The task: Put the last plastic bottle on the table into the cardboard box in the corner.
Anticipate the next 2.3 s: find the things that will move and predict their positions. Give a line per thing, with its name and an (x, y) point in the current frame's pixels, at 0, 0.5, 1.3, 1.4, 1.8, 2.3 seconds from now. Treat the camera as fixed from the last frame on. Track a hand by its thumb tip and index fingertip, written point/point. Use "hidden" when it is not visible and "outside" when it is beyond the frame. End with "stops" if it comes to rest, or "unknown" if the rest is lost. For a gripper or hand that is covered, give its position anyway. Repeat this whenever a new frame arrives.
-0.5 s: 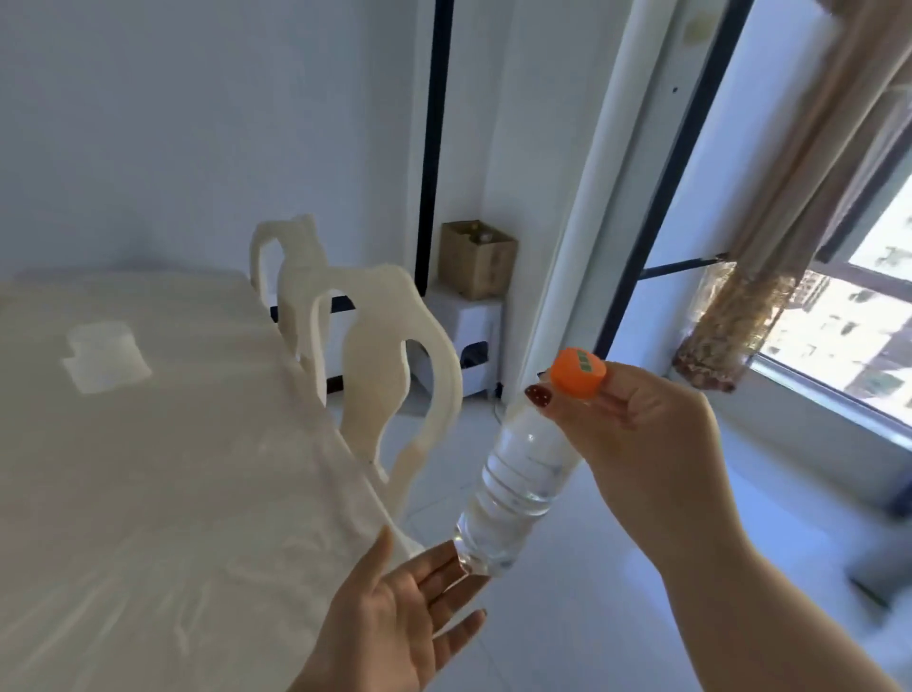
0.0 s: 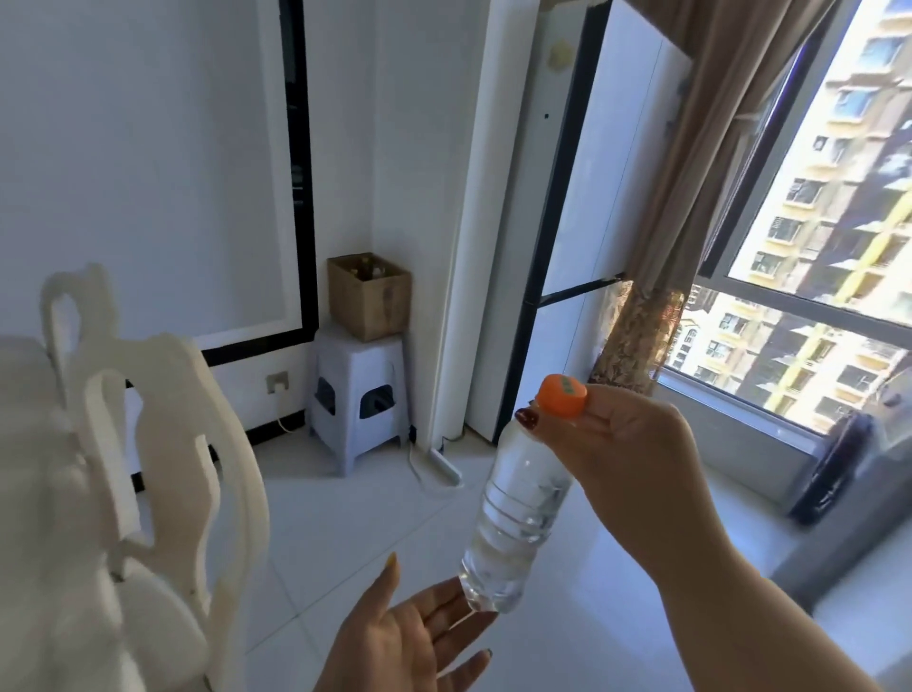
clear plastic bottle with orange cap: (522, 497) (498, 313) (425, 225) (414, 219) (393, 210) (376, 234)
left hand: (407, 554)/(492, 593) (441, 355)/(484, 380) (395, 248)/(417, 265) (385, 241)/(408, 255) (365, 228)/(384, 241) (344, 236)/(351, 247)
right hand: (522, 417)/(531, 418) (496, 262)/(505, 266) (422, 194)/(424, 197) (412, 189)/(414, 192) (391, 182)/(392, 185) (371, 225)/(371, 226)

